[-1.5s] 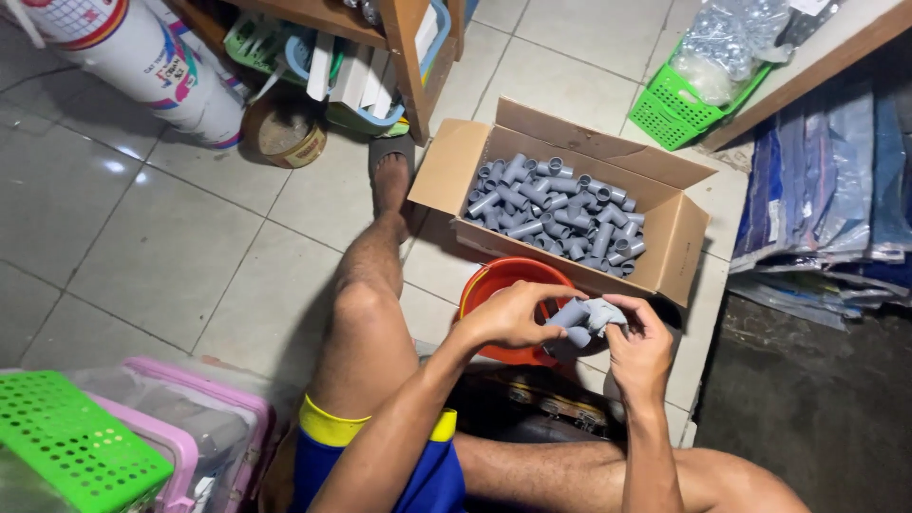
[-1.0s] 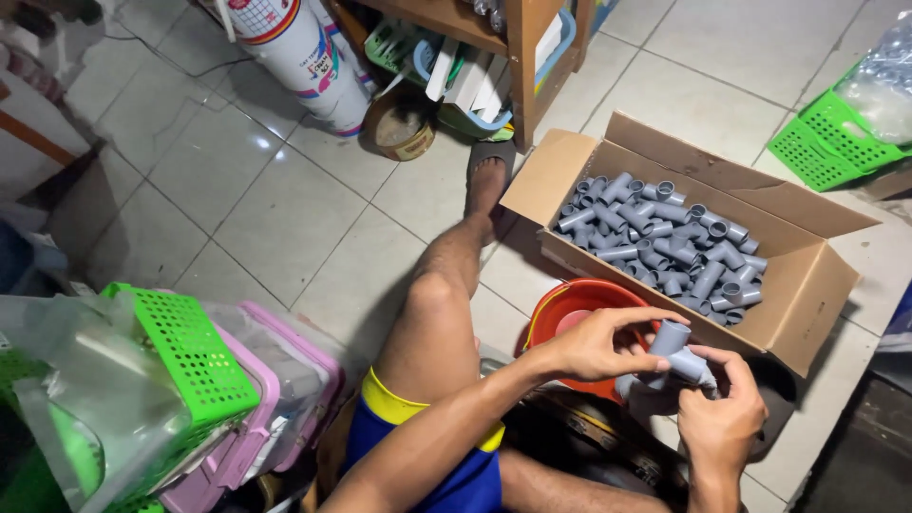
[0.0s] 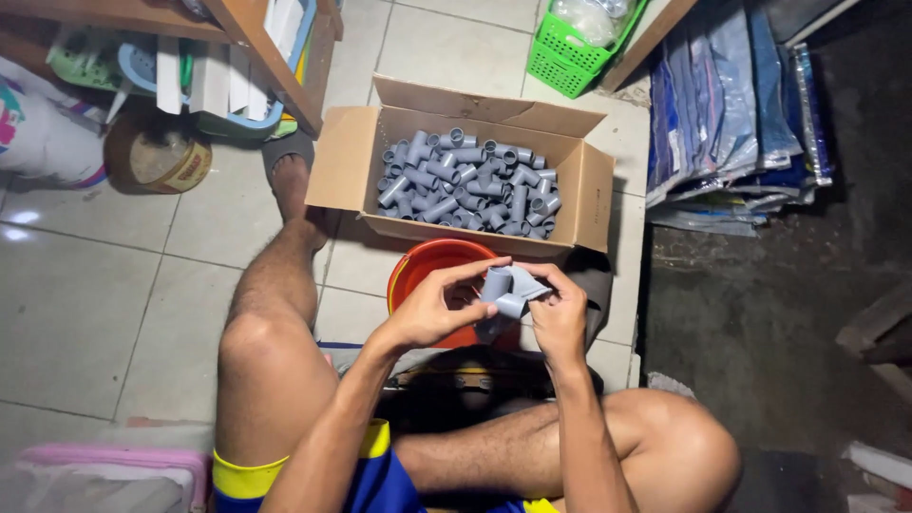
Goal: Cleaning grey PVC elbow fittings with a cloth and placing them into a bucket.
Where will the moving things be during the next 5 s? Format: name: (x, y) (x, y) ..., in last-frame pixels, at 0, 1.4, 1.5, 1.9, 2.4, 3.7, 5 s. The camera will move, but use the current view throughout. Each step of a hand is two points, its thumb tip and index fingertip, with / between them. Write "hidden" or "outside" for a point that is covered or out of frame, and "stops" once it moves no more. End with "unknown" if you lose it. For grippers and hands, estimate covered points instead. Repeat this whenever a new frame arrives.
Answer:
grey PVC tee fitting: (500, 291) (487, 277) (501, 298) (483, 275) (485, 260) (496, 294) (495, 286)
light grey cloth: (524, 288) (497, 311) (520, 298) (510, 290) (516, 280) stops
left hand: (493, 312)/(502, 261) (484, 286)/(493, 249) (494, 315)/(506, 269) (481, 294)/(486, 245) (485, 274)/(474, 235) (500, 307)/(497, 256) (496, 312)/(497, 289)
right hand: (521, 297)/(510, 268) (487, 296)/(508, 276) (490, 295)/(518, 272) (512, 297)/(507, 278) (513, 284)/(506, 267) (533, 274)/(520, 286) (526, 277)/(518, 286)

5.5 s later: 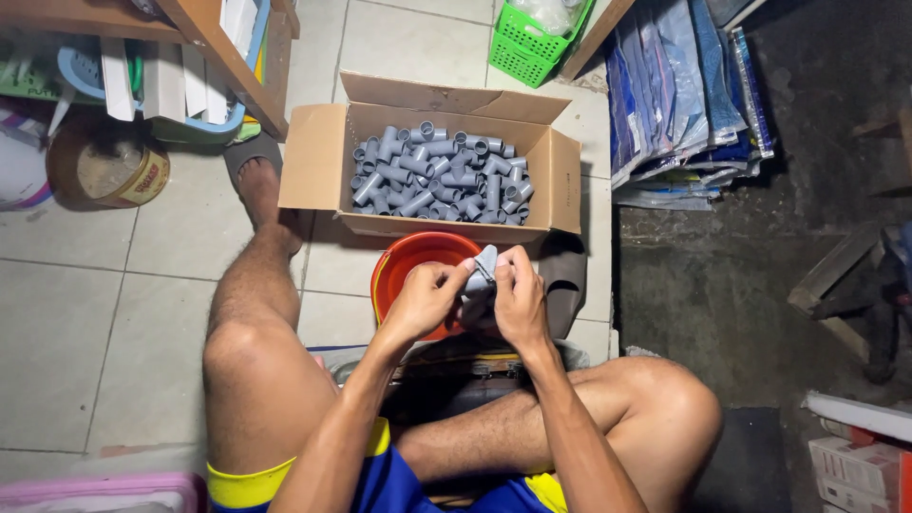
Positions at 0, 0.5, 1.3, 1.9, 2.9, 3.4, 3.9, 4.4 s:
grey PVC tee fitting: (472, 281) (441, 235) (432, 286) hidden (428, 269) (428, 269) (428, 269) hidden
grey PVC tee fitting: hidden hidden hidden hidden hidden hidden (419, 164) (457, 277)
light grey cloth: (484, 266) (512, 278) (582, 262) (571, 261) (558, 254) (554, 254) (533, 260) (465, 244)
left hand: (467, 266)/(458, 304) (447, 250)/(439, 229) (433, 290)/(426, 284) (459, 236)/(457, 238) (411, 132)/(413, 99) (411, 183)/(420, 166) (408, 175)/(407, 155) (461, 299)/(454, 236)
right hand: (501, 261)/(497, 274) (564, 250)/(547, 257) (647, 238)/(651, 235) (615, 235)/(638, 236) (599, 245)/(597, 236) (595, 245)/(590, 237) (575, 240)/(563, 235) (479, 299)/(485, 252)

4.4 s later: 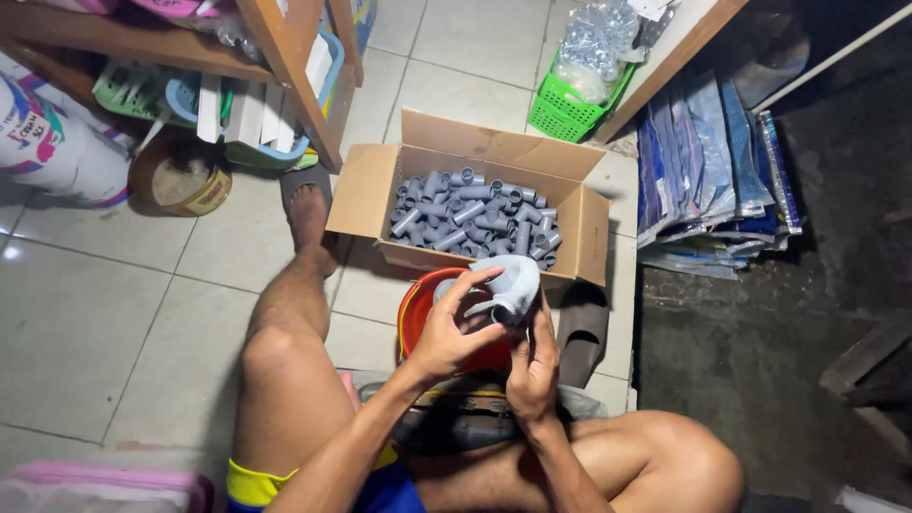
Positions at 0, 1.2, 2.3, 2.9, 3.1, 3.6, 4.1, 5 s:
grey PVC tee fitting: (499, 312) (482, 314) (519, 320) (462, 302) (470, 311) (490, 310) (495, 280) (456, 252)
light grey cloth: (510, 282) (496, 297) (504, 279) (500, 278) (515, 289) (520, 293) (522, 299) (459, 328)
left hand: (500, 334)/(500, 273) (487, 343)/(510, 285) (514, 354)/(519, 296) (478, 298)/(498, 257) (489, 312)/(507, 273) (502, 319)/(506, 296) (502, 295)/(491, 265) (461, 258)/(454, 240)
right hand: (518, 335)/(528, 291) (499, 359)/(494, 307) (505, 353)/(511, 294) (464, 368)/(481, 320) (473, 359)/(488, 310) (509, 326)/(509, 296) (538, 317)/(532, 300) (501, 314)/(498, 295)

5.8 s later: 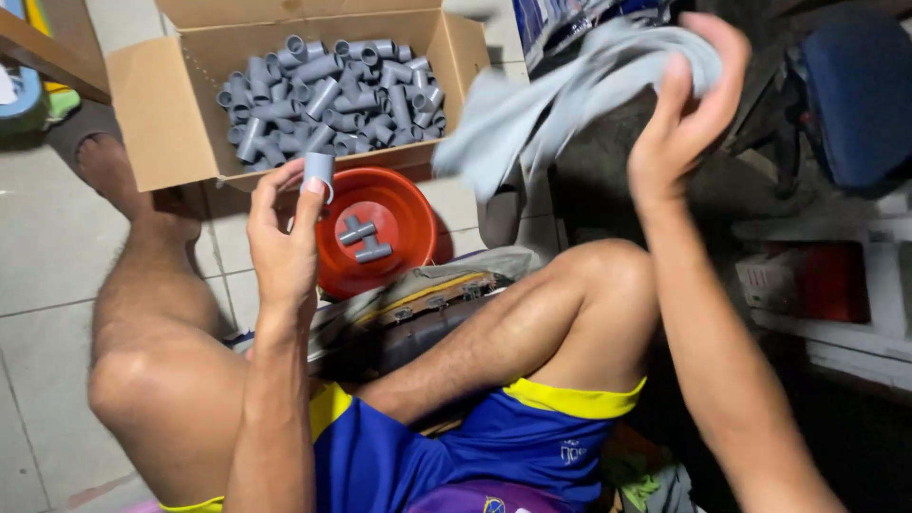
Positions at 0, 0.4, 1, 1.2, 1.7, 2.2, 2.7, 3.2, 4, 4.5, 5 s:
grey PVC tee fitting: (316, 177) (360, 182) (372, 187) (375, 190) (368, 191) (387, 187) (381, 200) (331, 189) (276, 183) (357, 203) (383, 241)
light grey cloth: (570, 100) (748, 288) (684, 484) (711, 491) (717, 474) (664, 486) (664, 486) (664, 486) hidden hidden hidden
lime green cloth: (634, 482) (634, 482) (634, 482) (634, 482) (634, 482) (625, 426) (610, 338) (582, 176) (368, 102) (281, 173) (342, 172)
left hand: (317, 190)/(310, 165) (350, 187)/(345, 170) (360, 200)/(364, 187) (353, 213)/(365, 199) (358, 215)/(364, 208) (379, 198)/(376, 173) (372, 213)/(368, 184) (329, 201)/(325, 176) (281, 190)/(270, 166) (326, 205)/(362, 162) (378, 257)/(390, 173)
right hand: (670, 63)/(693, 20) (715, 306)/(707, 301) (683, 499)/(682, 474) (724, 491)/(717, 486) (751, 490)/(731, 462) (618, 432)/(627, 431) (628, 318)/(620, 314) (676, 157)/(657, 156) (424, 86)/(418, 79) (458, 108)/(430, 111) (450, 129)/(423, 121)

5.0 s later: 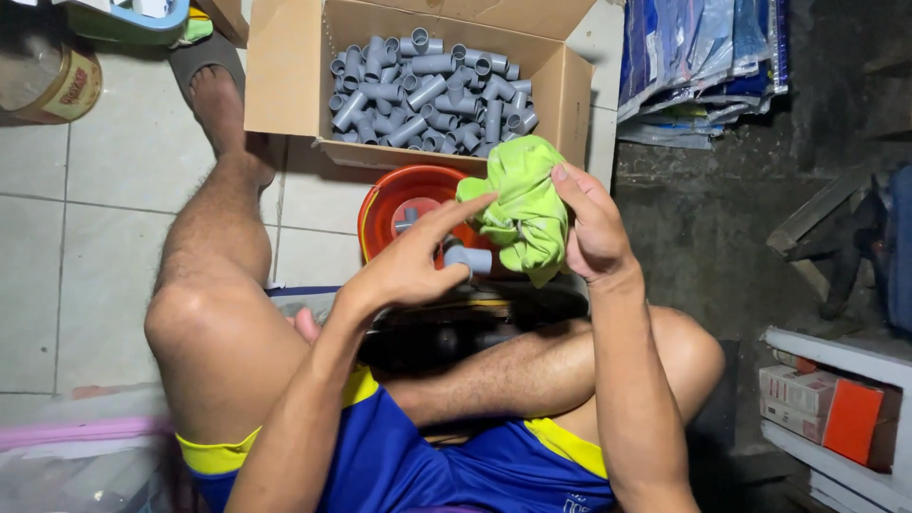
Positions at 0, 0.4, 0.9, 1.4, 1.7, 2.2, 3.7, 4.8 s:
grey PVC tee fitting: (467, 259) (380, 232) (447, 228) (400, 195) (422, 208) hidden (411, 209) (450, 225)
lime green cloth: (523, 207) (536, 176) (456, 185) (458, 193) (534, 171) (497, 181) (499, 211) (460, 164)
left hand: (459, 273)/(494, 198) (382, 244)/(384, 201) (439, 227)/(455, 200) (392, 198)/(396, 160) (421, 198)/(446, 195) (464, 224)/(460, 204) (445, 183)/(441, 192) (487, 215)/(465, 209)
right hand: (560, 171)/(532, 156) (672, 144)/(654, 144) (453, 217)/(453, 195) (501, 181)/(483, 181) (600, 148)/(617, 130) (518, 175)/(528, 147) (573, 159)/(573, 166) (457, 209)/(481, 144)

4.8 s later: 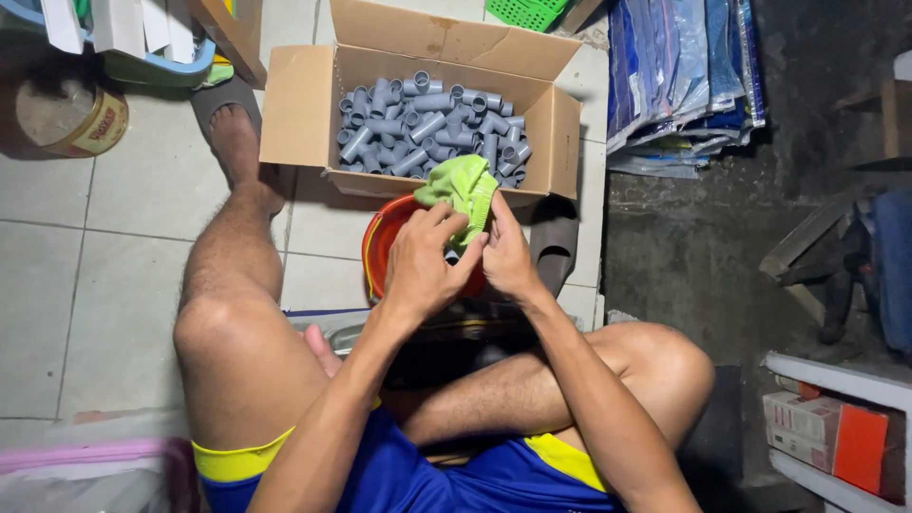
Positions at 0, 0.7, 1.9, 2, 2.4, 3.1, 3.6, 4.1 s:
grey PVC tee fitting: (452, 252) hidden (418, 231) (415, 244) (392, 231) (395, 239) (414, 235) (442, 236)
lime green cloth: (462, 192) (508, 219) (472, 227) (462, 219) (471, 206) (471, 225) (487, 204) (491, 202)
left hand: (486, 243)/(465, 238) (520, 325)/(530, 300) (456, 236)/(443, 228) (435, 217)/(427, 218) (435, 231)/(441, 217) (411, 242)/(404, 226) (389, 183)/(417, 212) (453, 247)/(459, 231)
right hand: (458, 240)/(479, 182) (472, 218)/(469, 199) (480, 232)/(478, 233) (488, 232)/(485, 232) (578, 198)/(580, 166) (530, 216)/(512, 207) (504, 192)/(511, 171) (534, 192)/(520, 171)

